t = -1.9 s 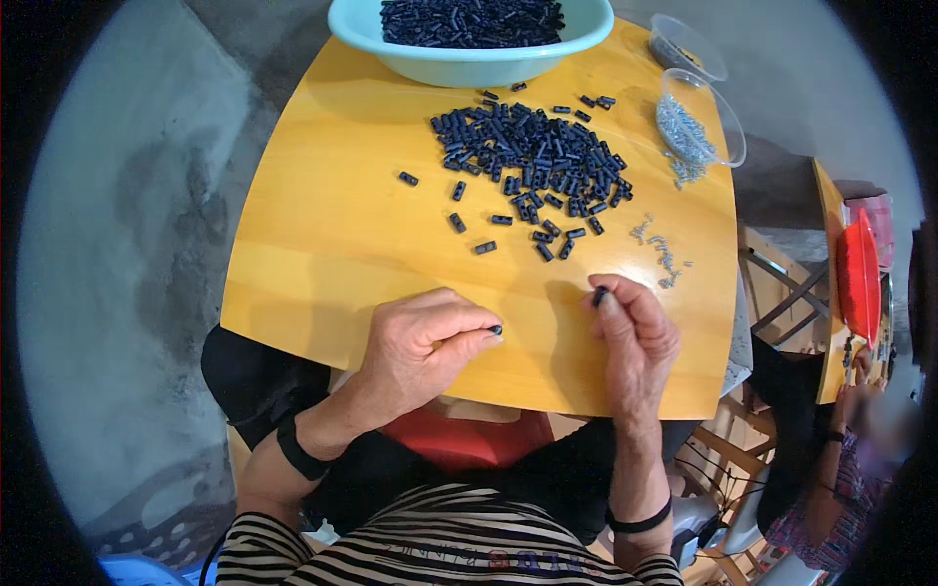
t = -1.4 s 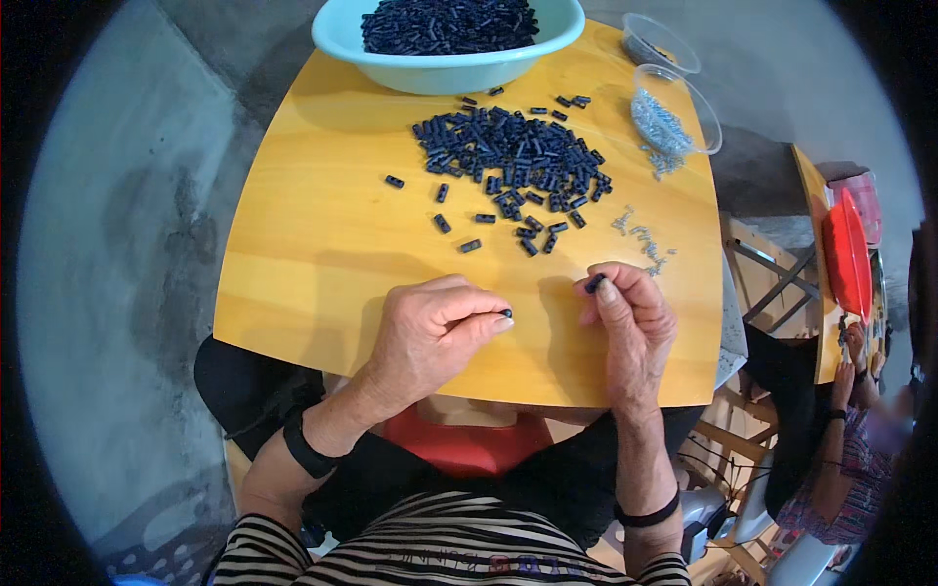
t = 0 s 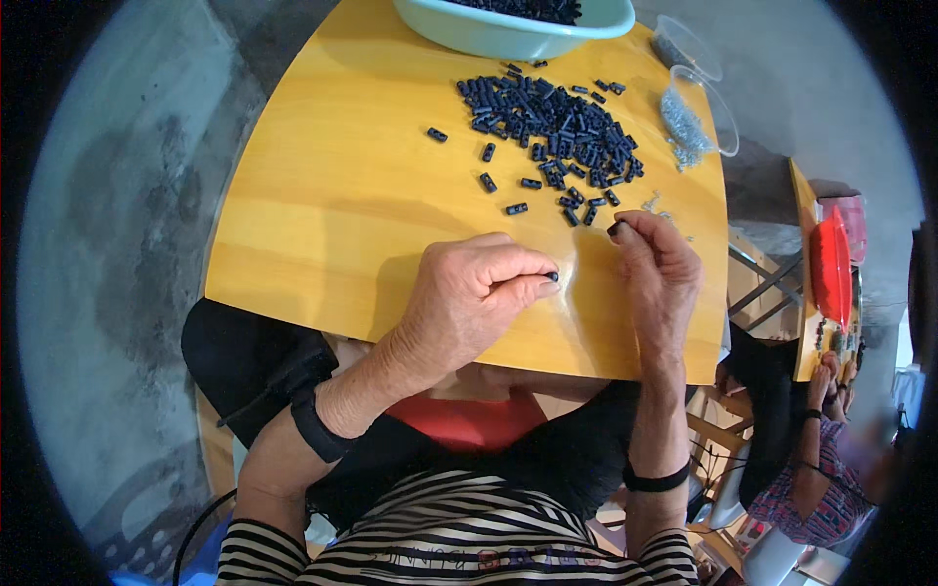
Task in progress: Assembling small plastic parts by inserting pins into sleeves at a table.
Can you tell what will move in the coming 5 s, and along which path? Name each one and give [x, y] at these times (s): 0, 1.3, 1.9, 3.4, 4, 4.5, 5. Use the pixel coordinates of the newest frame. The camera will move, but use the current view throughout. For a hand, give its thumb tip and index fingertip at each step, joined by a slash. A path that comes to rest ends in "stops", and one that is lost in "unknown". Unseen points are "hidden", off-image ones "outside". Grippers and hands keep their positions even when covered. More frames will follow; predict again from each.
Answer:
black plastic insert: [616, 229] [552, 167] hidden hidden hidden [565, 285] [565, 285]
right hand: [625, 231]/[620, 226] [567, 175]/[564, 165] [569, 166]/[569, 158] [564, 289]/[565, 264] [558, 290]/[561, 274] [574, 283]/[568, 265] [571, 285]/[568, 275]

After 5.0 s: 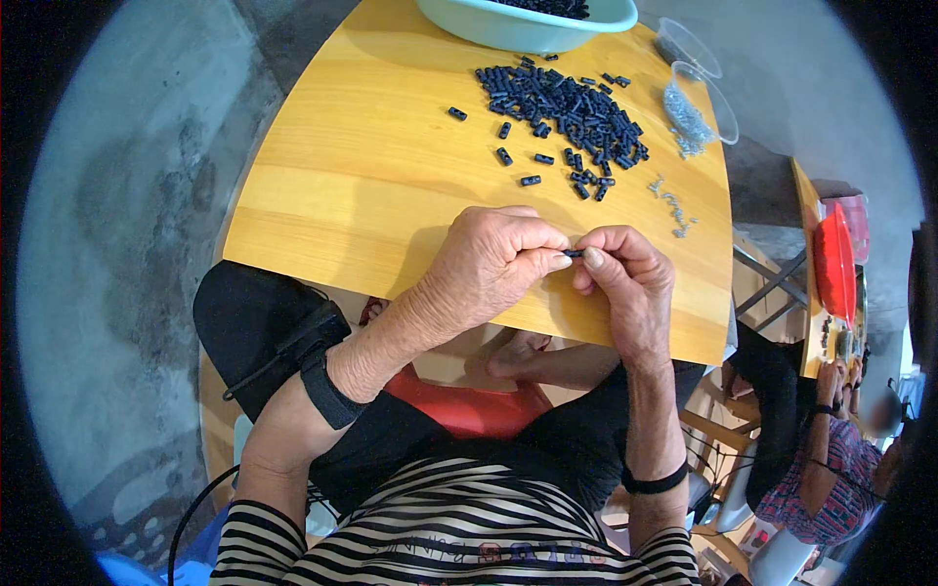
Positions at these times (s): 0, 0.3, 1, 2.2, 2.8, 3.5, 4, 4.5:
black plastic sleeve: [566, 253] [564, 262] [573, 257] [601, 297] [633, 339] [613, 329] [622, 346] [636, 357]
black plastic insert: [577, 253] [574, 262] [581, 257] [607, 293] [645, 326] [624, 328] [630, 344] [646, 356]
left hand: [558, 258]/[557, 249] [559, 268]/[556, 257] [564, 264]/[564, 255] [596, 304]/[591, 310] [630, 325]/[635, 328] [607, 333]/[609, 327] [620, 357]/[621, 348] [634, 370]/[639, 362]
right hand: [583, 252]/[580, 244] [576, 261]/[575, 253] [589, 250]/[584, 249] [613, 287]/[604, 280] [663, 320]/[645, 310] [639, 313]/[623, 311] [638, 328]/[634, 322] [659, 342]/[650, 338]

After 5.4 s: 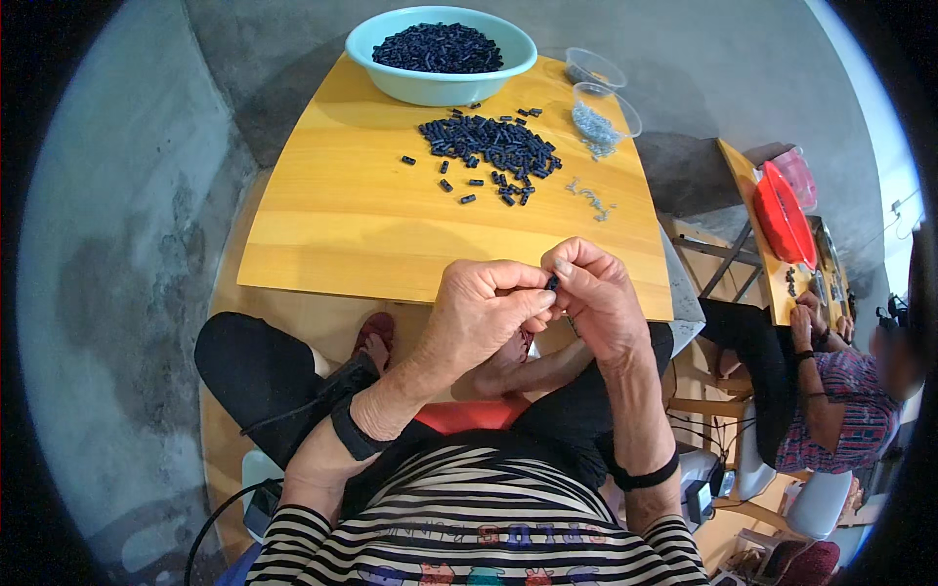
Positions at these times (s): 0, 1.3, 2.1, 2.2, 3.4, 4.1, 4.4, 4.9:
black plastic sleeve: [550, 286] [529, 275] hidden hidden hidden hidden hidden [521, 270]
black plastic insert: [554, 280] [533, 272] hidden hidden hidden hidden hidden [527, 266]
left hand: [547, 292]/[556, 287] [531, 280]/[536, 275] [521, 267]/[516, 253] [521, 267]/[516, 254] [524, 273]/[521, 263] [514, 265]/[510, 257] [511, 273]/[508, 255] [516, 278]/[516, 266]
right hand: [561, 259]/[554, 267] [539, 256]/[537, 268] [523, 249]/[524, 253] [523, 249]/[524, 253] [503, 166]/[482, 181] [475, 197]/[454, 209] [469, 199]/[447, 210] [553, 148]/[486, 180]

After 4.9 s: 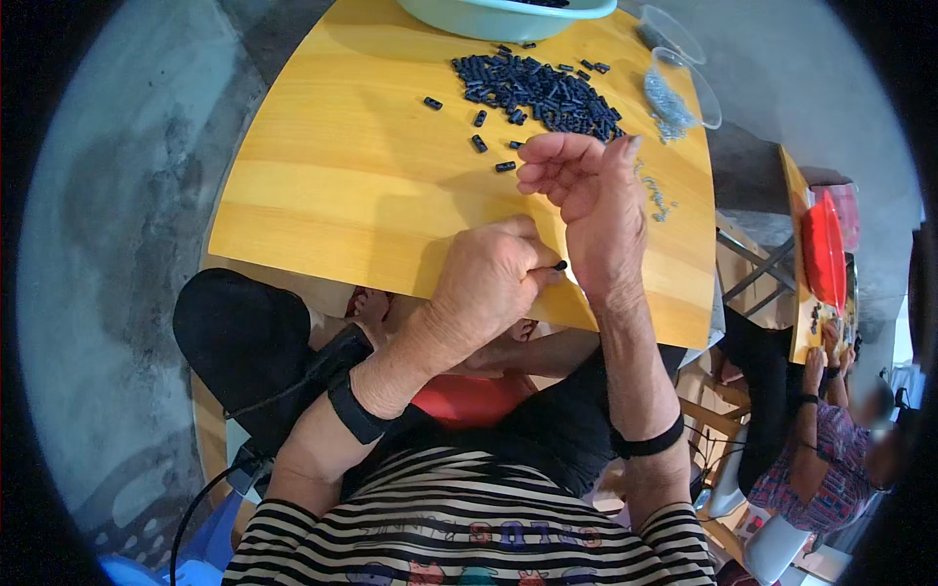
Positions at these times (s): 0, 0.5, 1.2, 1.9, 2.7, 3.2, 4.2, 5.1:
black plastic sleeve: [506, 167] [506, 167] [506, 167] [506, 167] [506, 167] [506, 167] [506, 167] [520, 189]
black plastic insert: hidden hidden hidden hidden hidden hidden [541, 134] [603, 218]
left hand: [547, 276]/[550, 261] [545, 272]/[544, 255] [569, 311]/[568, 308] [498, 198]/[508, 166] [506, 215]/[510, 178] [504, 216]/[512, 182] [458, 174]/[460, 153] [510, 195]/[513, 189]
right hand: [635, 132]/[533, 149] [510, 189]/[489, 175] [563, 321]/[578, 287] [731, 286]/[736, 263] [562, 189]/[562, 146] [626, 175]/[623, 158] [561, 135]/[562, 126] [612, 225]/[610, 206]

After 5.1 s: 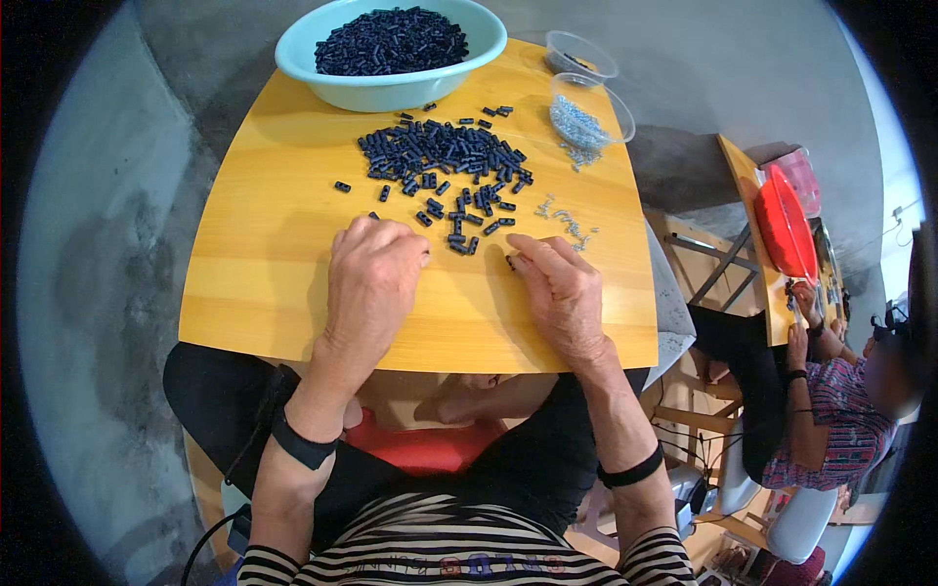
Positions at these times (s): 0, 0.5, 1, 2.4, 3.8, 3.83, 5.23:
black plastic sleeve: [427, 252] [452, 325] [460, 323] [444, 359] [449, 359] [448, 359] [459, 351]
small metal spring pin: hidden hidden hidden [476, 363] [455, 359] [454, 359] [464, 350]
left hand: [420, 259]/[421, 253] [456, 334]/[457, 314] [455, 330]/[457, 317] [436, 371]/[446, 350] [444, 370]/[451, 359] [443, 369]/[451, 358] [455, 366]/[459, 358]
right hand: [530, 264]/[522, 248] [619, 248]/[621, 236] [615, 230]/[610, 226] [492, 351]/[464, 348] [462, 362]/[459, 349] [463, 361]/[458, 347] [462, 367]/[465, 344]

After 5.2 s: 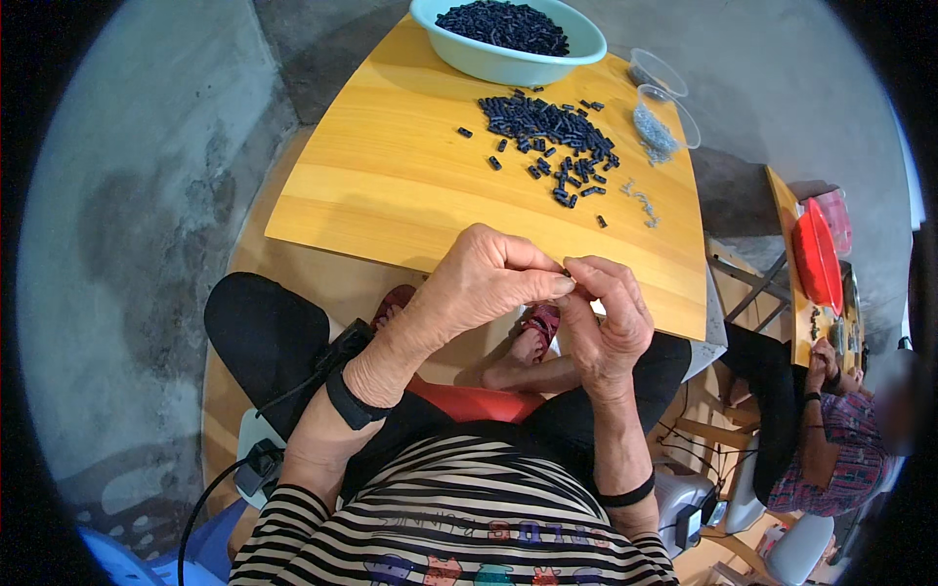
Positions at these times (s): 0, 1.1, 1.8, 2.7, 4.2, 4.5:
black plastic insert: [601, 221] [601, 221] [597, 255] [579, 265] [579, 265] [573, 260]
left hand: [560, 286]/[560, 283] [556, 264]/[563, 262] [563, 273]/[569, 269] [562, 278]/[565, 277] stops
right hand: [560, 293]/[573, 266] [620, 237]/[624, 222] [600, 257]/[600, 249] [585, 269]/[585, 258] [578, 248]/[568, 246] [572, 246]/[561, 238]

